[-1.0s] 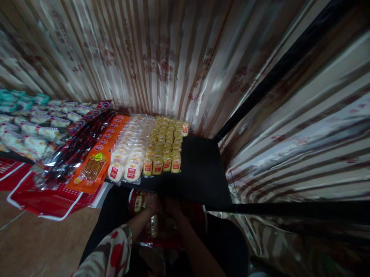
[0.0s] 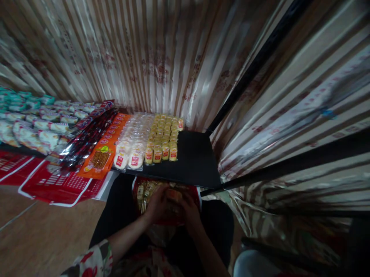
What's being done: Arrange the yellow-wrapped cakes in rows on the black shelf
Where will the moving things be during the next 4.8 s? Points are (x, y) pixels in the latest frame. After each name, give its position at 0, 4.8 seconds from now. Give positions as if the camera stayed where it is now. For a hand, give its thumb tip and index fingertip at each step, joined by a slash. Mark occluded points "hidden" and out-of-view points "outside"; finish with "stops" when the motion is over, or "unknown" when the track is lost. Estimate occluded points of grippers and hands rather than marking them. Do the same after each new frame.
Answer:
right hand: (180, 196)/(180, 191) (178, 201)/(171, 190)

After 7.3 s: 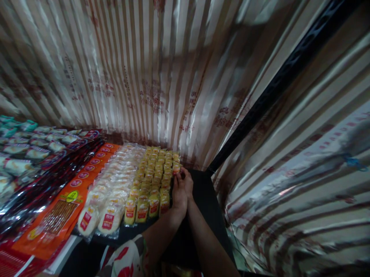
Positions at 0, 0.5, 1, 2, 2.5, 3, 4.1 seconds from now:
right hand: (179, 174)/(179, 167) (187, 180)/(188, 175) (179, 255)/(176, 240) unknown

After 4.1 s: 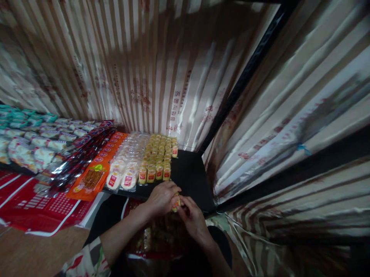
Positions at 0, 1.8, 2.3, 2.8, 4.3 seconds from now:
yellow-wrapped cake: (176, 203) (176, 153) stops
left hand: (178, 196)/(181, 191) (190, 163)/(187, 159) (191, 159)/(188, 155) (183, 171)/(184, 166) unknown
right hand: (178, 205)/(175, 197) (177, 159)/(175, 154) (178, 160)/(177, 154) (181, 170)/(181, 164) (151, 223)/(147, 216)

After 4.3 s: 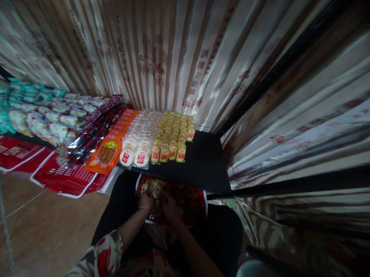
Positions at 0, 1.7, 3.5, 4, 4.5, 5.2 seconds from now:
yellow-wrapped cake: hidden (176, 192) (193, 137) (192, 138) stops
right hand: (164, 198)/(160, 191) (183, 193)/(180, 197) unknown

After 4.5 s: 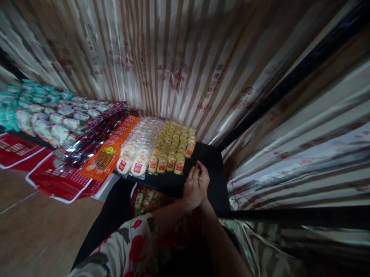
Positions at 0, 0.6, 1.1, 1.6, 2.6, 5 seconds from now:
yellow-wrapped cake: hidden hidden (154, 214) (159, 214) (165, 230) (190, 155)
left hand: (199, 183)/(200, 172) (151, 221)/(153, 216) (153, 223)/(152, 217) (158, 225)/(158, 210) (161, 223)/(162, 222) unknown
right hand: (192, 177)/(192, 167) (161, 226)/(158, 216) (161, 221)/(157, 214) (165, 218)/(163, 212) (173, 231)/(167, 213) (192, 162)/(193, 154)

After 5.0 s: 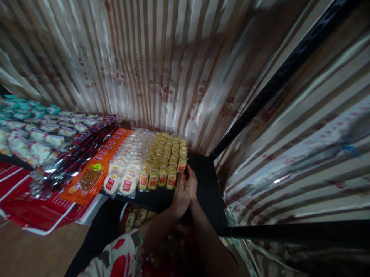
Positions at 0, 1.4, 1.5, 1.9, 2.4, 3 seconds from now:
yellow-wrapped cake: hidden hidden hidden (139, 218) (151, 236) (164, 236)
right hand: (184, 174)/(185, 165) (145, 225)/(143, 210) (145, 225)/(143, 210) (147, 229)/(145, 215) (155, 243)/(152, 225) (168, 244)/(168, 227)

